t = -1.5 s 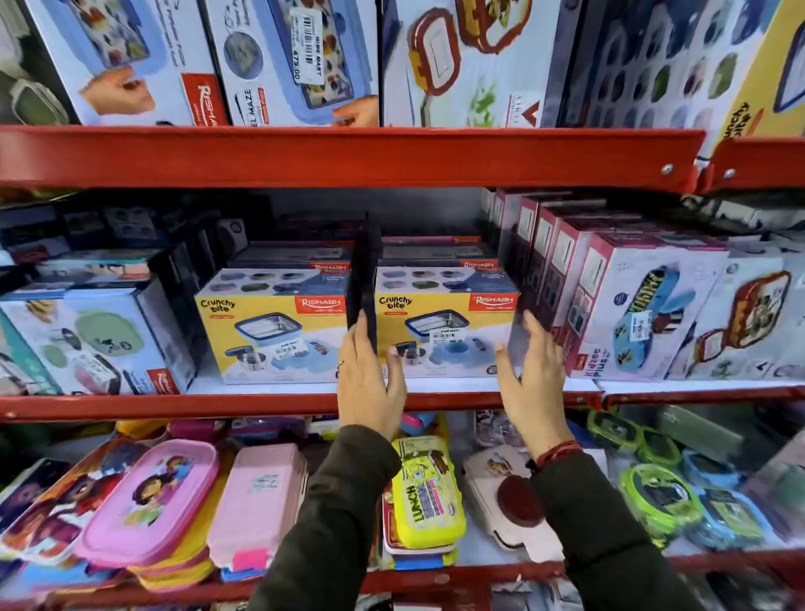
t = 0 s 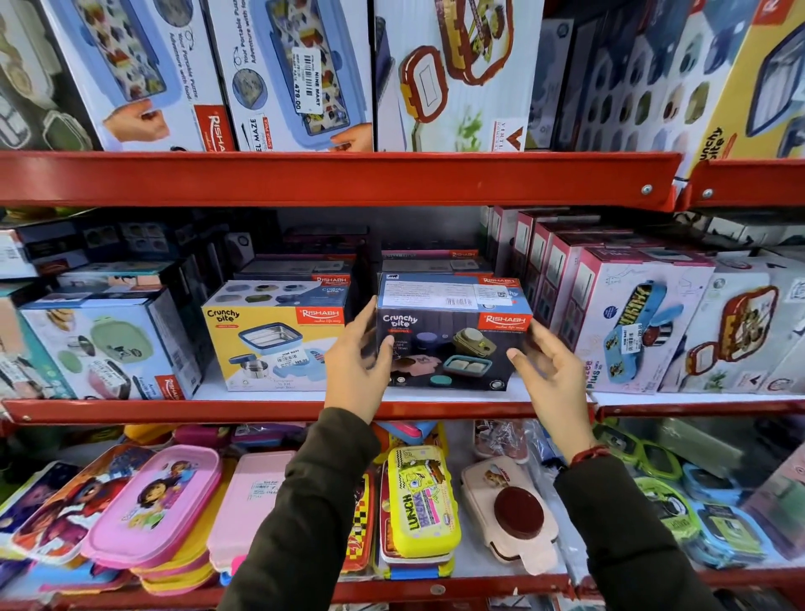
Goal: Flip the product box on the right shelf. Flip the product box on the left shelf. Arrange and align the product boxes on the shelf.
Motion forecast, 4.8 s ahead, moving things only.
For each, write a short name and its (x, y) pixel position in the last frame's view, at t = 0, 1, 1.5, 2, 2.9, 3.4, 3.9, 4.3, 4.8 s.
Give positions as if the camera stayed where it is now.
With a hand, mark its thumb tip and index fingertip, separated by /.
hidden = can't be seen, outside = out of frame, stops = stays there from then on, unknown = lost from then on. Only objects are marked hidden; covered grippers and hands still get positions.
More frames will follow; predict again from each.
Crunchy Bite lunch box carton: (279, 333) (279, 333) (279, 333) (281, 337) (270, 329) (279, 336) (275, 335) (265, 343) (265, 349)
left hand: (385, 343)/(374, 300) (353, 352)/(347, 329) (222, 366)/(194, 341) (212, 401)/(201, 341) (201, 353)/(183, 300) (219, 343)/(203, 319) (168, 317)/(202, 314) (160, 335)/(191, 321) (139, 363)/(154, 344)
right hand: (512, 356)/(528, 316) (472, 359)/(476, 341) (341, 377)/(355, 352) (344, 381)/(352, 351) (335, 351)/(347, 309) (334, 339)/(344, 310) (330, 335)/(348, 314) (336, 336)/(328, 321) (335, 359)/(340, 335)

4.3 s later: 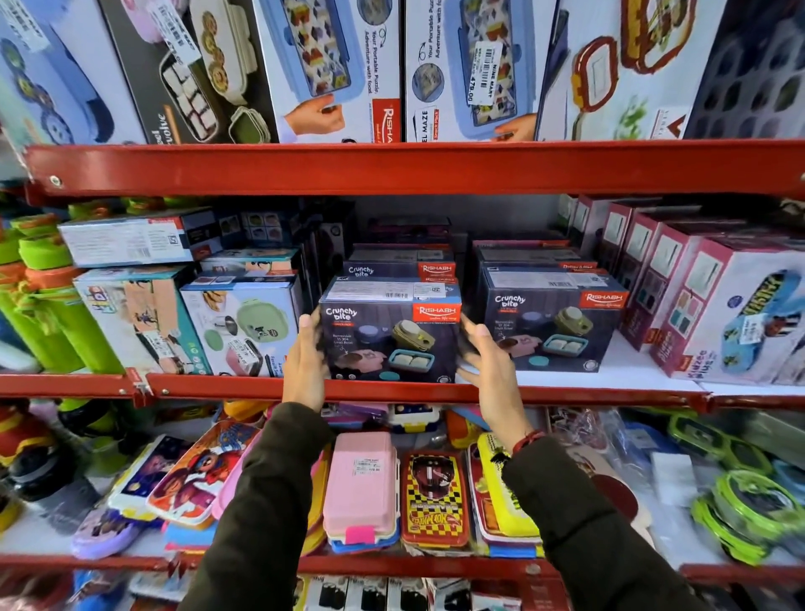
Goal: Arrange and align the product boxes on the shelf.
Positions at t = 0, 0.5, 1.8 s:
Crunchy Bite lunch box carton: (551, 319) (551, 319) (575, 340)
left hand: (306, 320)/(321, 308) (303, 344)/(306, 328) (502, 333)/(498, 318)
right hand: (477, 324)/(460, 310) (475, 345)/(469, 324) (680, 333)/(633, 331)

